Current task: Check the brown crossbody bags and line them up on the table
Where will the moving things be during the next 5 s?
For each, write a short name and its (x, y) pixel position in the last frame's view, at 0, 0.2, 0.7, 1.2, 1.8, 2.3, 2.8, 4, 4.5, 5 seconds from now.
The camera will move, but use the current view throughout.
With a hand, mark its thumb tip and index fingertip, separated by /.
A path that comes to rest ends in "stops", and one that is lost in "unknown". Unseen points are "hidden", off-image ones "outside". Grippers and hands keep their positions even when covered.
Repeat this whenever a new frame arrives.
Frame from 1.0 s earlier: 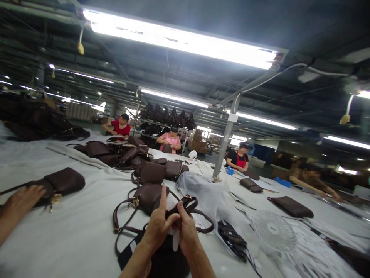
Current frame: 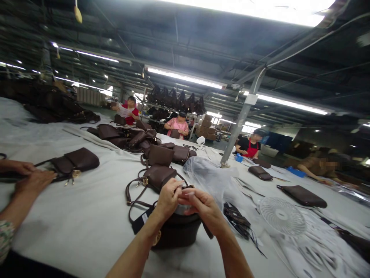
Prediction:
brown crossbody bag with black tag: (175, 227) (176, 226) (177, 227) (179, 229) (179, 229) (178, 228) (180, 225) (180, 220) (179, 220) (183, 225)
white serrated strap tie: (184, 202) (184, 192) (185, 196) (184, 198) (185, 197) (186, 197) (184, 192) (190, 193) (183, 219) (183, 234)
left hand: (181, 187)/(187, 185) (181, 188)/(188, 183) (180, 189)/(187, 183) (181, 191)/(183, 191) (180, 190)/(183, 190) (182, 192)/(184, 194) (181, 188)/(184, 190) (169, 203)/(174, 203) (177, 202)/(181, 207) (185, 215)/(175, 224)
right hand: (188, 196)/(182, 193) (186, 190)/(186, 198) (183, 192)/(186, 203) (184, 190)/(186, 198) (184, 194)/(186, 198) (186, 189)/(188, 191) (187, 182)/(185, 185) (194, 200)/(195, 199) (195, 235)/(192, 229) (198, 240)/(195, 249)

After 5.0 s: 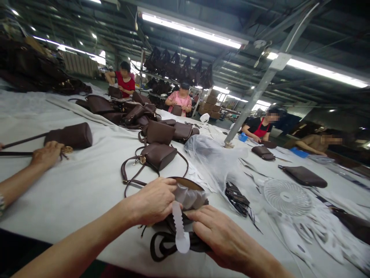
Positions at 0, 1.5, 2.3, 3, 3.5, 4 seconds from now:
brown crossbody bag with black tag: (180, 215) (174, 209) (177, 207) (173, 208) (173, 206) (180, 199)
white serrated strap tie: (179, 225) (177, 189) (176, 189) hidden hidden hidden
left hand: (183, 205)/(171, 213) (141, 196)/(148, 190) (173, 219)/(180, 220) (180, 221)/(184, 225) (184, 227)/(182, 231) (177, 208)/(176, 213)
right hand: (198, 232)/(193, 239) (183, 197)/(185, 202) (188, 207)/(180, 211) unknown

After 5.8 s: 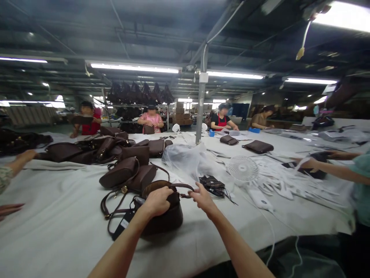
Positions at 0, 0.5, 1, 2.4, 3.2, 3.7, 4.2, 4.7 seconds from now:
brown crossbody bag with black tag: (162, 212) (162, 211) (162, 214) (162, 224) (176, 214) (179, 211) stops
left hand: (166, 200)/(175, 198) (171, 199)/(170, 191) (176, 197)/(177, 195) (156, 192)/(156, 195) (162, 207)/(161, 197) (167, 209)/(168, 208) (175, 213)/(175, 217) (179, 212)/(179, 213)
right hand: (188, 193)/(188, 186) (172, 185)/(175, 186) (178, 187)/(178, 188) (170, 210)/(173, 209) (196, 204)/(193, 198) (200, 199)/(196, 193) (183, 195)/(186, 197) (175, 182)/(178, 188)

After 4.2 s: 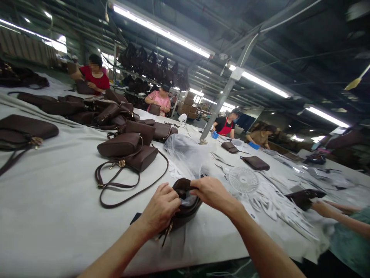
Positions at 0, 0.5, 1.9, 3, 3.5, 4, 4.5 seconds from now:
brown crossbody bag with black tag: (182, 205) (183, 205) (176, 204) (173, 209) (173, 210) (172, 211) (173, 215)
left hand: (179, 207)/(178, 211) (182, 206)/(182, 207) (161, 190)/(167, 193) (187, 198)/(187, 203) (185, 199)/(186, 204) (169, 187)/(169, 190) (152, 196)/(151, 203)
right hand: (191, 191)/(192, 194) (190, 177)/(189, 183) (191, 186)/(192, 189) (194, 214)/(204, 200) (188, 207)/(188, 191) (191, 205)/(185, 199) (199, 203)/(193, 198)

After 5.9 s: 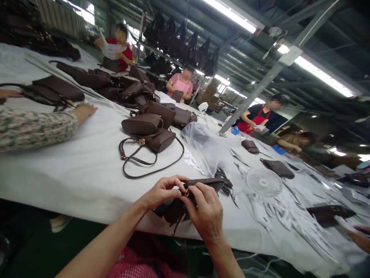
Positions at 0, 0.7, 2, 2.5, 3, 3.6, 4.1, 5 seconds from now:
brown crossbody bag with black tag: (186, 201) (191, 203) (197, 206) (195, 205) (196, 203) (200, 201) (200, 199) (188, 198)
left hand: (181, 196)/(183, 193) (186, 199)/(185, 190) (198, 193)/(202, 188) (196, 194)/(201, 188) (197, 192)/(200, 189) (201, 196)/(202, 190) (200, 204)/(199, 185) (186, 197)/(188, 189)
right hand: (186, 196)/(187, 188) (200, 188)/(196, 190) (195, 187)/(203, 189) (201, 191)/(199, 195) (199, 188)/(197, 190) (211, 189)/(207, 193) (207, 183)/(210, 197) (191, 191)/(190, 194)

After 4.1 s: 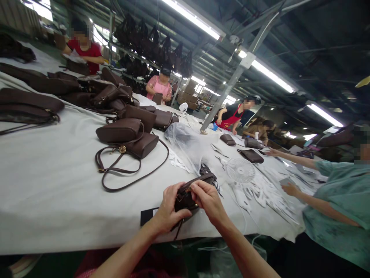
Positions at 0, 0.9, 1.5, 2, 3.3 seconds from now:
brown crossbody bag with black tag: (187, 199) (175, 201) (173, 204) (174, 197) (178, 200)
left hand: (188, 205)/(186, 185) (173, 200)/(175, 191) (176, 197)/(176, 194) (176, 194)/(175, 186) (174, 187)/(171, 190)
right hand: (191, 183)/(195, 196) (177, 194)/(176, 197) (173, 190)/(171, 195) (177, 184)/(171, 180) (183, 189)/(179, 193)

